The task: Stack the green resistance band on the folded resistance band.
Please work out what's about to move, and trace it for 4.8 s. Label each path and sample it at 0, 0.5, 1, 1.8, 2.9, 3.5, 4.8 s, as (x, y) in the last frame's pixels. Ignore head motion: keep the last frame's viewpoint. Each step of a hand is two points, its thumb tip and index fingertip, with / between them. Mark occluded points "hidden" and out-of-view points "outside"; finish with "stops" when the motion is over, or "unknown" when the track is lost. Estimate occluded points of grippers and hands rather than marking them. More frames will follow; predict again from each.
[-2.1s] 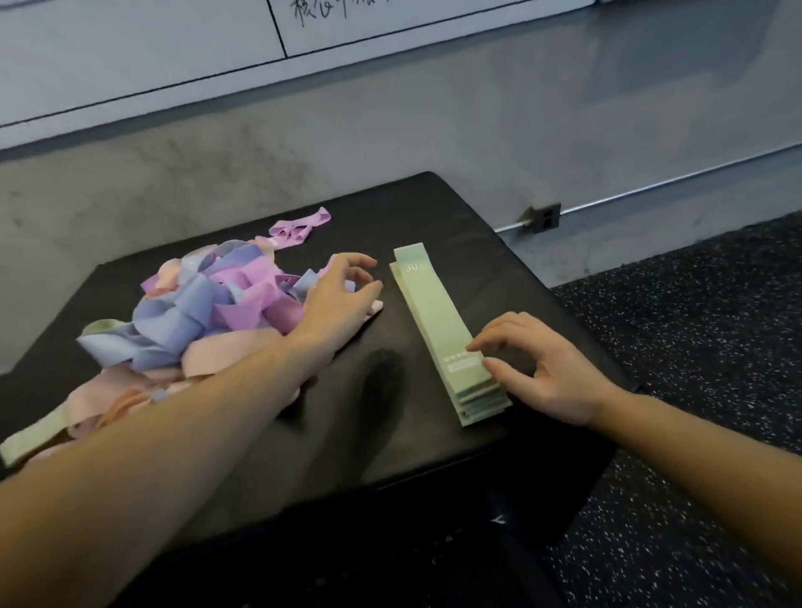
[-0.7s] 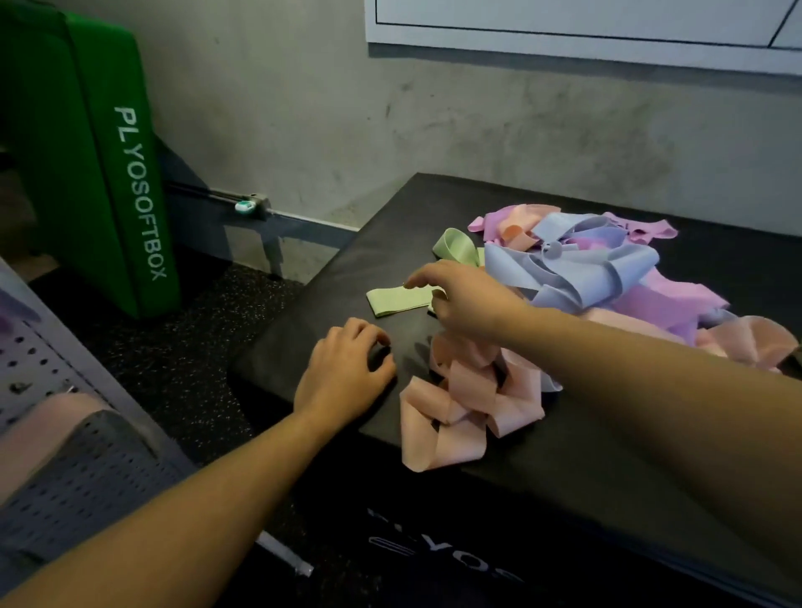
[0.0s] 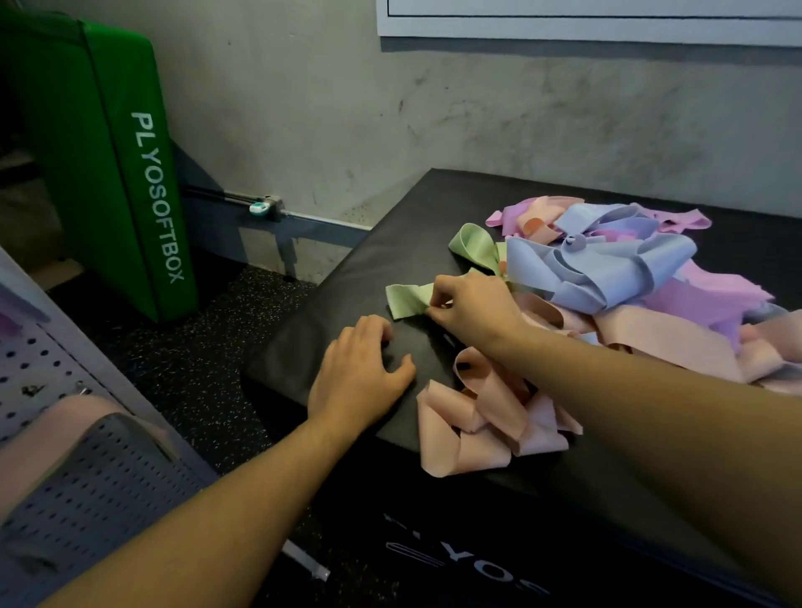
green resistance band: (416, 298) (494, 276) (715, 259) outside hidden outside outside
left hand: (409, 354)/(390, 342) (419, 338)/(403, 325) (632, 363)/(574, 275) outside unknown
right hand: (432, 304)/(435, 303) (539, 253)/(514, 226) (771, 181)/outside outside unknown

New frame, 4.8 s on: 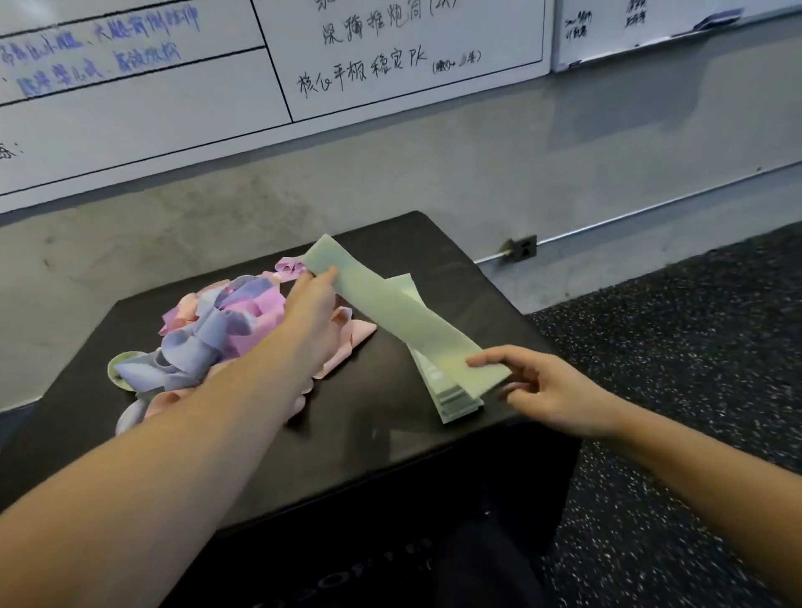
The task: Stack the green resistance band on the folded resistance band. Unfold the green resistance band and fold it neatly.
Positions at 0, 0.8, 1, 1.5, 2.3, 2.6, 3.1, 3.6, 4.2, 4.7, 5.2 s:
green resistance band: (403, 316) (416, 333) (419, 341) (406, 291) stops
green resistance band: (123, 369) (123, 369) (123, 369) (123, 369) (123, 369) (123, 369) (123, 369) (117, 396) (135, 377) (177, 366) (203, 324)
left hand: (335, 274)/(338, 260) (385, 283)/(384, 269) (392, 290)/(391, 277) (380, 288)/(380, 275) (165, 471)/(164, 440) (166, 462)/(174, 445) (157, 451)/(169, 445) (158, 454)/(164, 443) (151, 454)/(164, 438) (156, 442)/(158, 435) (156, 427)/(134, 406)
right hand: (507, 399)/(468, 372) (458, 386)/(445, 379) (450, 390)/(446, 383) (454, 375)/(446, 362) (221, 406)/(211, 399) (130, 424)/(86, 429) (153, 407)/(133, 369) (150, 392)/(153, 391) (181, 341)/(150, 358) (225, 362)/(219, 358) (194, 297)/(178, 303)

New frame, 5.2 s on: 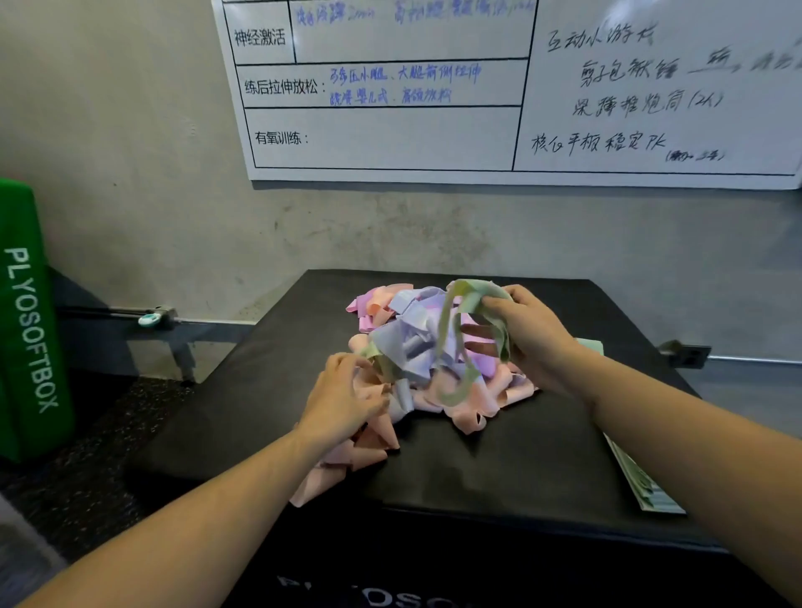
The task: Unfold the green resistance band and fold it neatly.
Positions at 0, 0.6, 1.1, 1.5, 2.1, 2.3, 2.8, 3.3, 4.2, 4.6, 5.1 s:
green resistance band: (474, 326) (507, 387) (498, 435) (482, 460) (502, 467) (541, 488) (626, 516) (663, 493) (609, 441) (614, 433) (631, 382)
left hand: (387, 392)/(373, 368) (498, 404)/(478, 345) (487, 395)/(515, 403) (490, 398)/(520, 415) (540, 408)/(536, 410) (594, 454)/(577, 420) (593, 537)/(633, 415) (683, 420)/(710, 409) (539, 357)/(558, 358) (540, 350)/(552, 356) (574, 321)/(571, 318)
right hand: (483, 302)/(476, 304) (513, 376)/(499, 358) (536, 405)/(538, 362) (582, 434)/(584, 392) (623, 398)/(586, 398) (656, 369)/(612, 379) (678, 350)/(663, 332) (668, 364)/(688, 330) (705, 513)/(703, 475) (722, 508)/(716, 499) (709, 467)/(706, 447)

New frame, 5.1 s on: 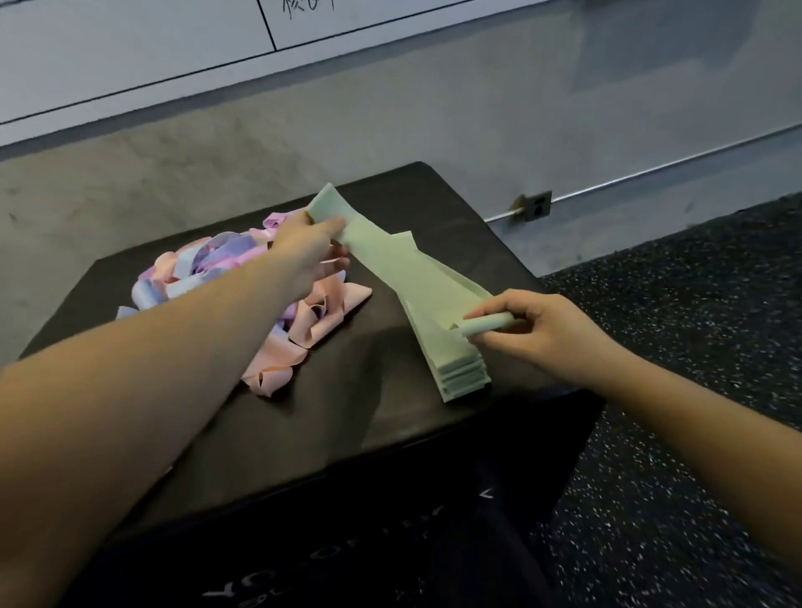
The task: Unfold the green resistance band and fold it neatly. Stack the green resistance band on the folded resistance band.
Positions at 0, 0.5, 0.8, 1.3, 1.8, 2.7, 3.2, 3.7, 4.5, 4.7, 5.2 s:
green resistance band: (407, 273) (432, 258) (440, 267) (456, 275) hidden hidden hidden hidden hidden hidden hidden
green resistance band: (131, 360) (131, 360) (131, 360) (131, 360) (131, 360) (131, 360) (131, 360) (197, 319) (166, 243) (129, 261) (94, 321)
light blue resistance band: hidden hidden hidden hidden hidden (175, 308) (175, 308) (175, 308) (221, 300) (232, 338) (305, 395)
left hand: (343, 223)/(341, 220) (389, 223)/(377, 219) (396, 233)/(387, 227) (398, 249)/(389, 230) (384, 249)/(382, 233) (99, 435)/(81, 417) (113, 433)/(143, 405) (150, 411)/(143, 408) (144, 367)/(124, 353) (139, 340)/(79, 290) (14, 270)/(53, 283)
right hand: (472, 341)/(466, 322) (449, 350)/(446, 343) (453, 362)/(451, 356) (448, 361)/(438, 348) (461, 338)/(445, 320) (192, 411)/(176, 416) (110, 420)/(61, 400) (205, 339)/(179, 305) (156, 222)/(145, 236) (132, 241)/(125, 249) (107, 321)/(87, 302)

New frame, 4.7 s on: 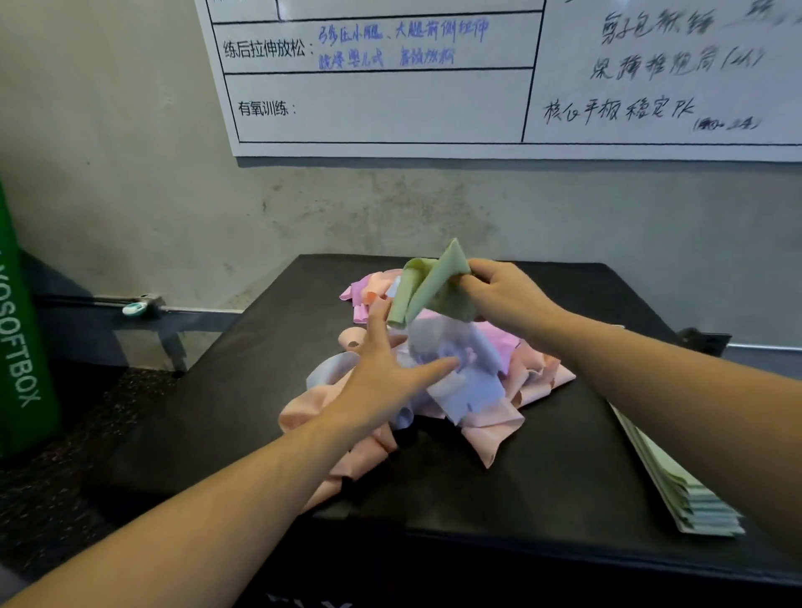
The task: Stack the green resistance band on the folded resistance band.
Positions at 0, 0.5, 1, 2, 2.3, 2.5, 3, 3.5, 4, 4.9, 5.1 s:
green resistance band: (430, 283) (431, 329) (522, 362) (567, 461) (676, 460) (677, 503) (731, 463) (723, 456) (682, 467) (638, 483) (607, 498)
light blue resistance band: (461, 374) (505, 457) stops
left hand: (462, 357)/(397, 295) (435, 277)/(433, 292) (526, 339)/(531, 333) (666, 393)/(656, 343) (609, 389)/(662, 351) (618, 405)/(645, 380) (715, 416)/(739, 402) (732, 412)/(768, 389) (697, 385)/(694, 401) (564, 397)/(555, 400) (509, 389)/(516, 390)
right hand: (458, 273)/(440, 275) (460, 335)/(449, 315) (592, 329)/(602, 323) (644, 370)/(633, 326) (713, 370)/(730, 375) (765, 385)/(734, 380) outside outside outside/(801, 414) outside outside/(794, 558)

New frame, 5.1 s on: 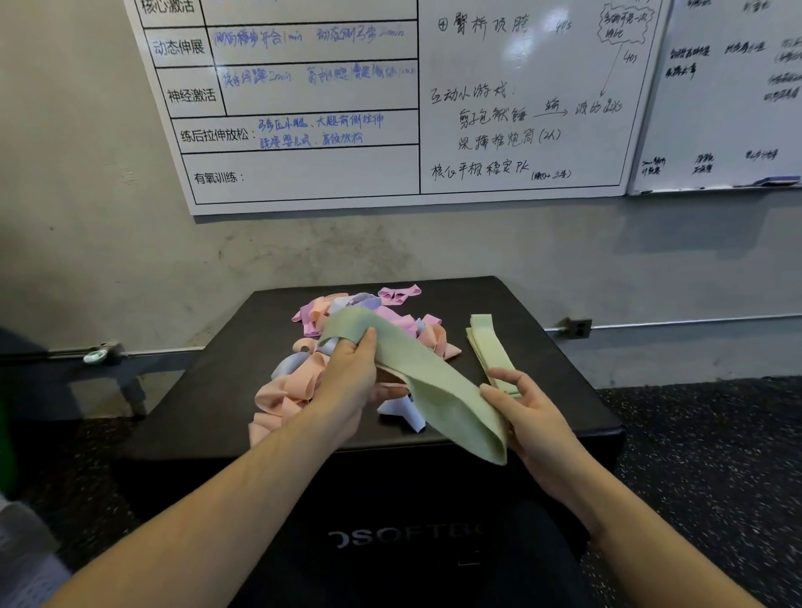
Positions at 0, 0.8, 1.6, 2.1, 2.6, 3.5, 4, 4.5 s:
green resistance band: (424, 376) (424, 355) (476, 365) (506, 342) (500, 362) (497, 379) (493, 369) (458, 358)
stack of folded green bands: (491, 360) (491, 360) (491, 360) (491, 360) (491, 360) (527, 350) (527, 340) (477, 338)
left hand: (368, 327)/(379, 333) (374, 316)/(373, 303) (440, 324)/(447, 321) (473, 302)/(477, 295) (477, 327)/(480, 320) (490, 335)/(484, 324) (483, 322)/(480, 318) (433, 312)/(420, 303)
right hand: (480, 388)/(478, 375) (485, 426)/(467, 402) (542, 423)/(526, 416) (545, 384)/(537, 378) (520, 379)/(519, 398) (516, 389)/(523, 383) (515, 393)/(522, 387) (502, 399)/(507, 390)

